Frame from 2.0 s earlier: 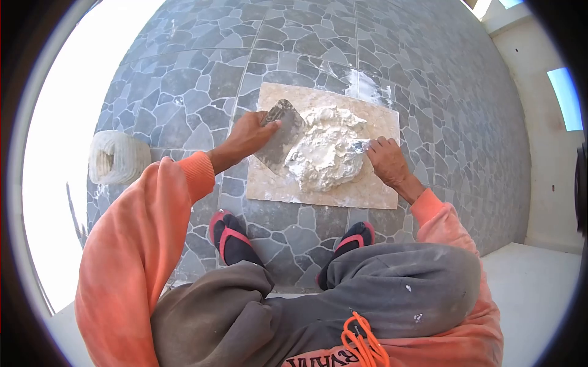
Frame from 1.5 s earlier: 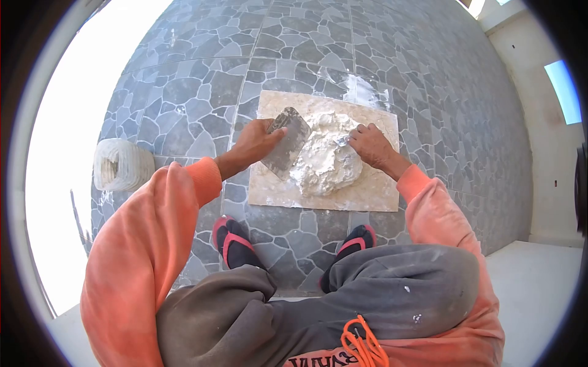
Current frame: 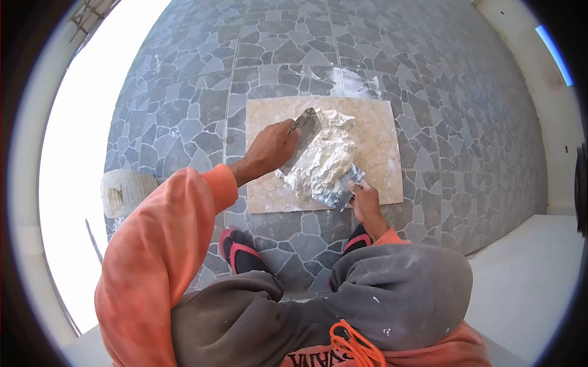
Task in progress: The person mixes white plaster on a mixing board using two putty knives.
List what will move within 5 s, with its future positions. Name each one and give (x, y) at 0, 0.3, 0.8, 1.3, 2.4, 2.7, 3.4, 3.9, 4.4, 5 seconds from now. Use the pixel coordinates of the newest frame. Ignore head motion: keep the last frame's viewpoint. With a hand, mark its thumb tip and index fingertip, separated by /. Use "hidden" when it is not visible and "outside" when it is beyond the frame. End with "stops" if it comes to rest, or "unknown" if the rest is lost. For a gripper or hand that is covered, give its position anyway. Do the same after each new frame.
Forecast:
wide gray metal putty knife: (300, 139) (281, 139) (281, 150) (260, 133) (193, 192) (204, 183) (255, 131) (299, 130) (330, 120) (336, 118)
shiny bluish metal putty knife: (339, 188) (331, 178) (302, 165) (331, 121) (272, 185) (283, 172) (345, 140) (382, 158) (360, 153) (364, 153)
mound of white plaster: (322, 156) (315, 154) (314, 143) (298, 153) (285, 173) (299, 162) (313, 144) (328, 146) (327, 150) (319, 150)
left hand: (299, 131)/(290, 134) (276, 130)/(268, 134) (274, 147)/(268, 150) (252, 129)/(246, 131) (179, 200)/(185, 189) (188, 191)/(194, 180) (244, 120)/(244, 125) (292, 121)/(288, 124) (325, 120)/(319, 120) (327, 129)/(324, 125)
right hand: (350, 183)/(347, 177) (339, 172)/(336, 171) (299, 153)/(306, 154) (338, 113)/(334, 108) (262, 174)/(262, 177) (279, 155)/(281, 156) (358, 149)/(351, 145) (391, 154)/(389, 151) (368, 149)/(365, 142) (380, 153)/(374, 145)

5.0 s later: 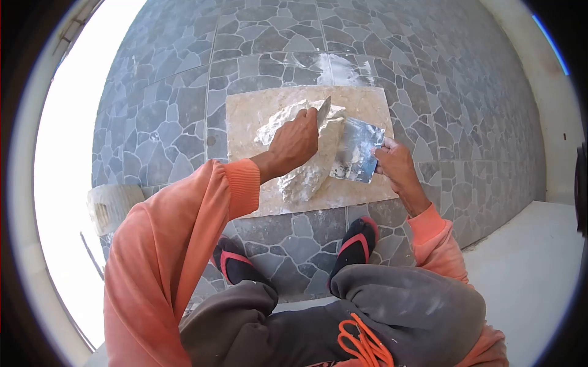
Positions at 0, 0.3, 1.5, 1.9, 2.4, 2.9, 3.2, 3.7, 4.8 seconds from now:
wide gray metal putty knife: (322, 114) (313, 114) (314, 116) (296, 115) (286, 128) (326, 143) (310, 118) (261, 87) hidden
shiny bluish metal putty knife: (356, 150) (368, 178) (336, 193) (285, 202) (293, 180) (308, 169) (349, 141) (361, 80) hidden
mound of white plaster: (303, 156) (300, 163) (258, 196) (254, 195) (237, 199) (242, 186) (249, 285) hidden hidden
left hand: (313, 127)/(310, 122) (303, 123)/(298, 120) (304, 122)/(301, 117) (288, 117)/(285, 107) (277, 129)/(277, 123) (302, 157)/(305, 147) (296, 118)/(295, 116) (254, 76)/(251, 83) unknown
right hand: (374, 150)/(368, 141) (377, 178)/(374, 172) (349, 198)/(347, 188) (294, 211)/(294, 205) (305, 186)/(301, 179) (320, 167)/(316, 160) (367, 144)/(361, 136) (375, 76)/(369, 74) unknown

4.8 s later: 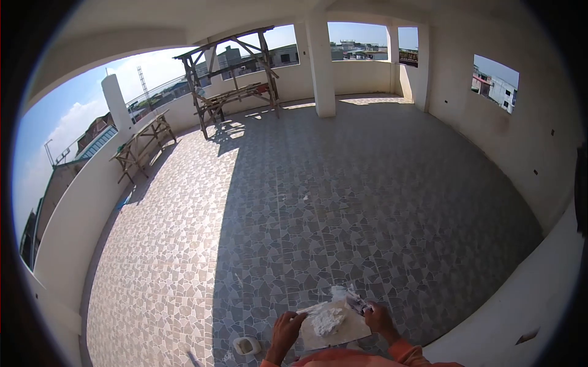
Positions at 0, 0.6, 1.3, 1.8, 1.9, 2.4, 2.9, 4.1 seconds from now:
wide gray metal putty knife: (312, 309) (292, 308) (292, 300) (296, 304) (299, 303) stops
shiny bluish metal putty knife: (359, 306) (345, 296) (347, 287) (349, 292) (351, 292) (355, 298) stops
left hand: (300, 323)/(306, 315) (280, 323)/(285, 313) (283, 314)/(286, 305) (285, 318)/(288, 310) stops
right hand: (367, 310)/(366, 302) (353, 304)/(353, 296) (356, 294)/(357, 288) (358, 300)/(359, 294) (361, 299)/(361, 293) (364, 307)/(365, 298) stops

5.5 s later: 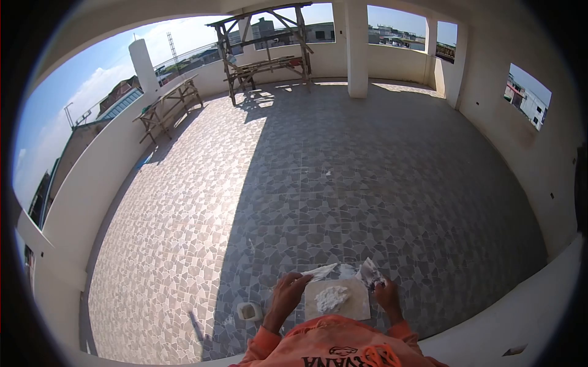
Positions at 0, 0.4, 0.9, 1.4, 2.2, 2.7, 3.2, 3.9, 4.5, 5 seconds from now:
wide gray metal putty knife: (318, 272) (321, 274) (321, 274) (317, 275) (318, 277) (321, 279) (322, 277) (313, 272) (330, 284) (332, 292)
shiny bluish metal putty knife: (370, 273) (368, 272) (365, 273) (362, 272) (361, 275) (361, 275) (366, 275) (372, 280) (363, 289) (346, 299)
left hand: (303, 287)/(309, 277) (305, 287)/(312, 278) (305, 287)/(313, 278) (303, 288)/(308, 279) (306, 292)/(311, 282) (308, 292)/(313, 283) (308, 291)/(314, 281) (305, 277)/(309, 273) (324, 288)/(327, 285) (329, 291)/(331, 283)
right hand: (378, 284)/(379, 276) (376, 282)/(377, 276) (373, 282)/(375, 278) (371, 280)/(372, 279) (370, 285)/(372, 278) (371, 284)/(372, 279) (375, 284)/(377, 281) (380, 288)/(381, 285) (369, 293)/(369, 291) (349, 302)/(347, 299)

